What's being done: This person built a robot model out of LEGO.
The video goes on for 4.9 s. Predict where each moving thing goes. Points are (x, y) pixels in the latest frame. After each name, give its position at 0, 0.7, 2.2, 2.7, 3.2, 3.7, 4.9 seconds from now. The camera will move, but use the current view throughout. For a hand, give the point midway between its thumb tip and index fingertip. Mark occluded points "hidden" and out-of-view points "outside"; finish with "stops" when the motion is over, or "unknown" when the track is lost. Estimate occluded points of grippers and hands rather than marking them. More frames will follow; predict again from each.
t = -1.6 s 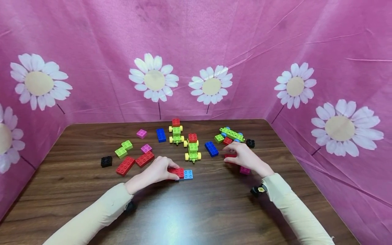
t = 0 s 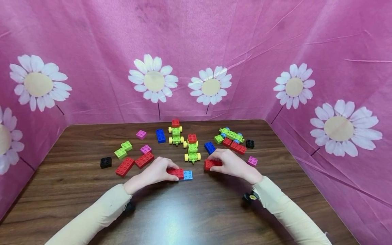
long red brick: (213, 165) (200, 170) (192, 173) stops
right hand: (212, 167) (198, 173) (189, 177) stops

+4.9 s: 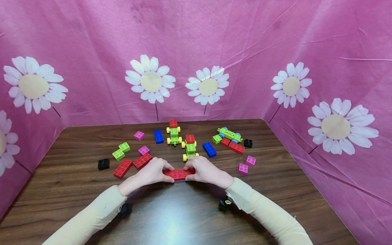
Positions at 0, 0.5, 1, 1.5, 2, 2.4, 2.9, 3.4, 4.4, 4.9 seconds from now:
red brick stacked on light blue brick: (174, 175) (173, 175) (173, 176) (173, 176) (173, 176) (173, 176) (173, 176) (173, 176) (182, 177) (185, 176)
long red brick: (190, 174) (190, 173) (189, 174) (189, 174) (189, 174) (189, 174) (189, 174) (189, 174) (199, 175) (201, 175)
green car base with yellow wheels and red brick: (174, 135) (174, 135) (174, 135) (174, 135) (174, 134) (174, 135) (169, 139) (164, 147) (161, 160) (161, 167)
left hand: (177, 178) (177, 179) (174, 151) (173, 123) (176, 122) (175, 124) (171, 128) (166, 135) (163, 149) (162, 156)
right hand: (187, 177) (187, 177) (187, 177) (187, 177) (187, 178) (187, 177) (187, 177) (187, 177) (198, 178) (200, 177)

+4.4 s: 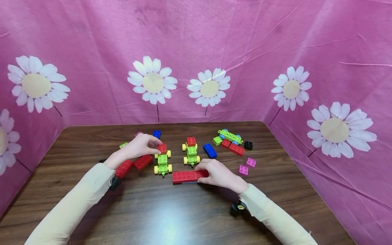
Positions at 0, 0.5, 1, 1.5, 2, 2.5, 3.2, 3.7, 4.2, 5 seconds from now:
red brick stacked on light blue brick: (183, 178) (185, 177) (186, 177) (187, 172) (183, 161) (175, 159) (169, 159) stops
long red brick: (200, 176) (202, 176) (203, 175) (205, 172) (201, 162) (193, 158) (188, 157) stops
green car base with yellow wheels and red brick: (162, 161) (163, 168) (163, 173) stops
left hand: (164, 150) (164, 157) (164, 163) (163, 165) (164, 165) (163, 164) (162, 165) (174, 162) stops
right hand: (199, 178) (201, 178) (202, 178) (204, 174) (201, 164) (193, 160) (187, 160) (187, 160) (187, 159) (197, 145)

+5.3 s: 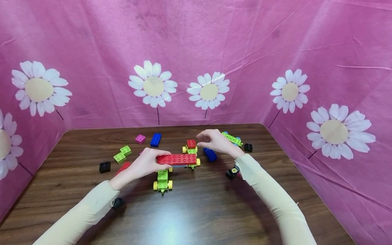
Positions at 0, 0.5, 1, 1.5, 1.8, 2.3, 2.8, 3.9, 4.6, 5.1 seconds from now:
green car base with yellow wheels and red brick: (192, 152) (192, 152) (193, 163) (194, 168) stops
left hand: (175, 163) (174, 163) (174, 162) (174, 162) (174, 162) (177, 161) (179, 159) (172, 156) stops
right hand: (201, 142) (197, 144) (198, 151) (200, 159) (200, 159) (198, 158) (200, 157) (197, 155) stops

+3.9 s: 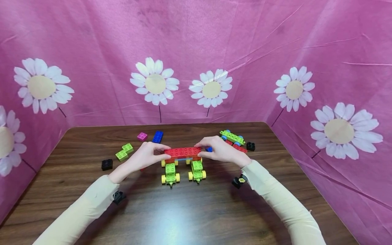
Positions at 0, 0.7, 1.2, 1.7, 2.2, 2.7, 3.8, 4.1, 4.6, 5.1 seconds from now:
small black brick: (107, 165) (107, 165) (107, 165) (107, 165) (107, 165) (107, 165) (107, 165) (106, 164) (106, 163) (109, 151)
left hand: (173, 154) (173, 155) (173, 155) (174, 154) (176, 155) (176, 156) (121, 148) (111, 159) (109, 165) (113, 153)

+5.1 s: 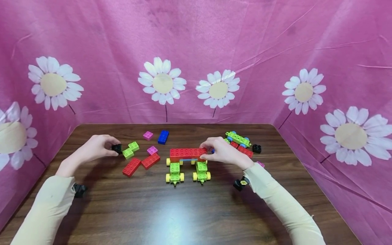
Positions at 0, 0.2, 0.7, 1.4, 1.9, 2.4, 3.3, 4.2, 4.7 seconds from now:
small black brick: (116, 148) (130, 145) (160, 146) (169, 148) stops
left hand: (120, 151) (132, 147) (162, 148) (172, 150) (174, 152) (174, 153) (175, 153) stops

